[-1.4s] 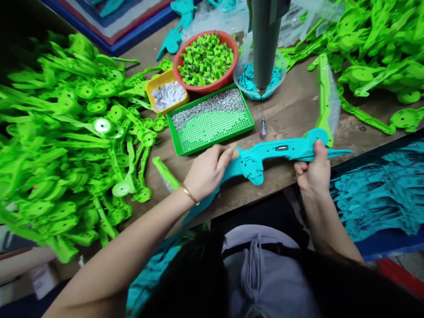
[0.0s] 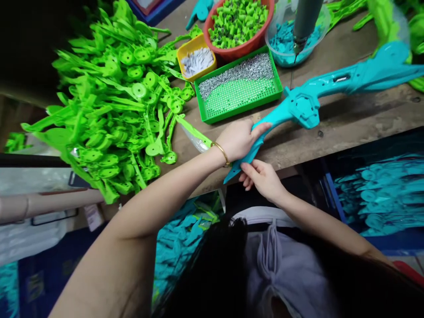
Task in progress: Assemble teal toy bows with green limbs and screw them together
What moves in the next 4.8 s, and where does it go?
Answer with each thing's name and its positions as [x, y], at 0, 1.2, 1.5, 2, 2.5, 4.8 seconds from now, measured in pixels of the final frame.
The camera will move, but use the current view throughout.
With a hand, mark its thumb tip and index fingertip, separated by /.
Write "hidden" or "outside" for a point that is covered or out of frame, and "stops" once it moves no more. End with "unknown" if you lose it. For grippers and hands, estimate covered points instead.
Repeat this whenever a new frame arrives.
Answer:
teal toy bow with green limbs: [303, 104] [269, 131] [256, 132] stops
left hand: [270, 123]/[254, 138] [259, 162]/[252, 161] [252, 185]/[252, 167] [248, 182]/[253, 158] [244, 176]/[251, 162] [261, 128]/[260, 140]
right hand: [236, 165]/[240, 174] [232, 188]/[237, 193] [235, 194]/[242, 199] [240, 199]/[247, 203] [238, 198]/[245, 204] [201, 198]/[211, 207]

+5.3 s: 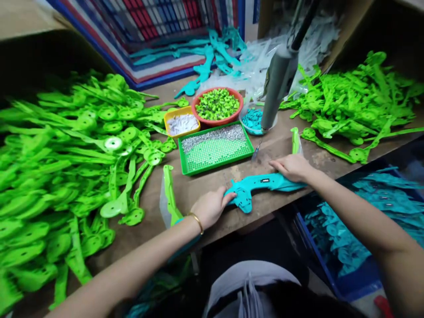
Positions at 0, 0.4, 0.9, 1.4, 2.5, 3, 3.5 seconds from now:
teal toy bow with green limbs: [242, 193] [240, 192] [236, 191] [243, 190] [240, 188] [237, 186] [241, 186]
left hand: [232, 193]/[224, 200] [229, 191]/[222, 198] [287, 182]/[268, 177] [284, 194]/[264, 185] [284, 178]/[266, 180] [281, 169]/[270, 173] [279, 167]/[275, 167]
right hand: [271, 162]/[277, 169] [270, 163]/[274, 166] [271, 157]/[269, 157] [297, 154]/[292, 154] [305, 181]/[297, 185] [273, 125]/[274, 128] unknown

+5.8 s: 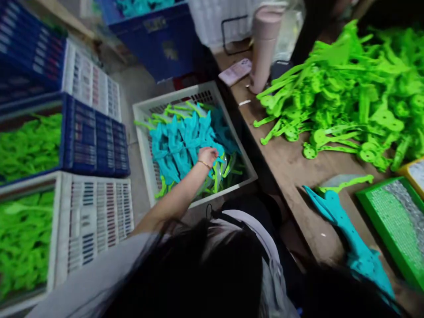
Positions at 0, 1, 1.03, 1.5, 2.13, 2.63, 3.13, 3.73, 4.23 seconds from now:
teal toy bow with green limbs: [366, 263] [382, 267] [383, 268] [381, 270] [348, 263] [347, 260] [393, 289] [406, 271] [407, 262]
right hand: [303, 188]/[316, 203] [420, 311]/[422, 312] [414, 306]/[415, 306] [401, 302]/[387, 298] [384, 307]/[379, 294] [399, 303]/[401, 300] unknown

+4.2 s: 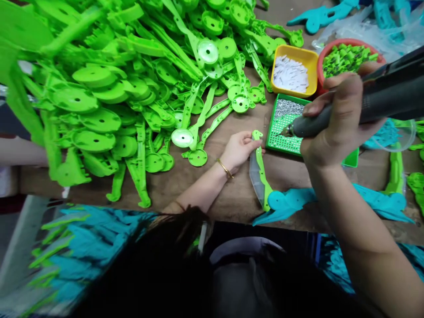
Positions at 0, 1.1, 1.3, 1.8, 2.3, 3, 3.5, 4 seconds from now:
teal toy bow with green limbs: [331, 196] [330, 189] [332, 190] [331, 193] [333, 192] [335, 181] [330, 186] [328, 186]
grey electric screwdriver: [374, 99] [357, 109] [358, 107] [353, 155] [359, 136] [378, 105] [382, 173] hidden
left hand: [264, 143]/[261, 140] [263, 135]/[255, 134] [265, 158]/[258, 137] [269, 174]/[257, 151] [266, 171]/[256, 153] [272, 174]/[253, 153] stops
right hand: [343, 84]/[353, 74] [306, 113]/[321, 102] [303, 110]/[318, 102] [298, 156]/[321, 130] [314, 128]/[335, 103] [325, 104]/[334, 99] [345, 166]/[382, 138] unknown

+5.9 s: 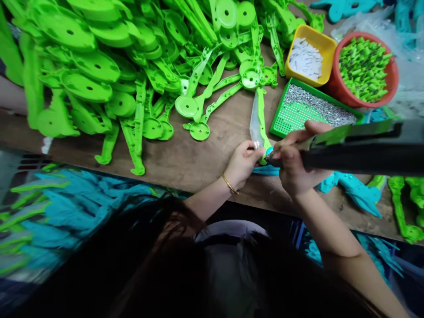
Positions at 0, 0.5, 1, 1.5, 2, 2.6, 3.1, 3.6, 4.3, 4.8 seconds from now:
teal toy bow with green limbs: [322, 177] [329, 170] [336, 173] [325, 184] [324, 182] [335, 173] [325, 176] [326, 176] [315, 172] [316, 172]
grey electric screwdriver: hidden [386, 104] [404, 102] [361, 202] [357, 197] [399, 109] outside outside [406, 120] [401, 122]
left hand: [267, 150]/[262, 148] [260, 173]/[253, 156] [261, 175]/[251, 171] [256, 172]/[252, 172] [258, 175]/[251, 174] [252, 167]/[244, 167] [290, 179]/[284, 159] [282, 175]/[273, 160] [287, 169]/[282, 160] [287, 169]/[282, 161]

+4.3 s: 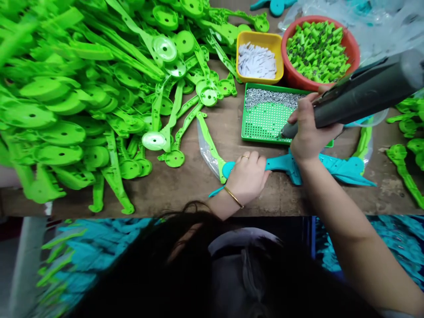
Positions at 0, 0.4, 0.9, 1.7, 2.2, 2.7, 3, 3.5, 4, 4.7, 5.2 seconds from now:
grey electric screwdriver: [358, 97] [351, 102] [385, 158] [361, 97] [396, 115] [377, 137] [396, 95] [366, 103] outside [414, 188] [392, 111]
left hand: [268, 171]/[263, 163] [268, 171]/[262, 163] [272, 170]/[261, 163] [276, 173]/[271, 163] [277, 172]/[271, 162] [276, 171]/[271, 161] [276, 172]/[271, 161] [276, 172]/[271, 161] [300, 193]/[289, 154] [298, 184]/[287, 154] [296, 185]/[287, 153]
right hand: [302, 101]/[313, 83] [296, 108]/[306, 100] [308, 155]/[342, 133] [306, 97]/[326, 80] [363, 108]/[400, 83] [304, 138]/[321, 123] [337, 88]/[358, 79] [314, 101]/[330, 89] [400, 166]/outside [334, 183]/[366, 171] [349, 100]/[353, 100]

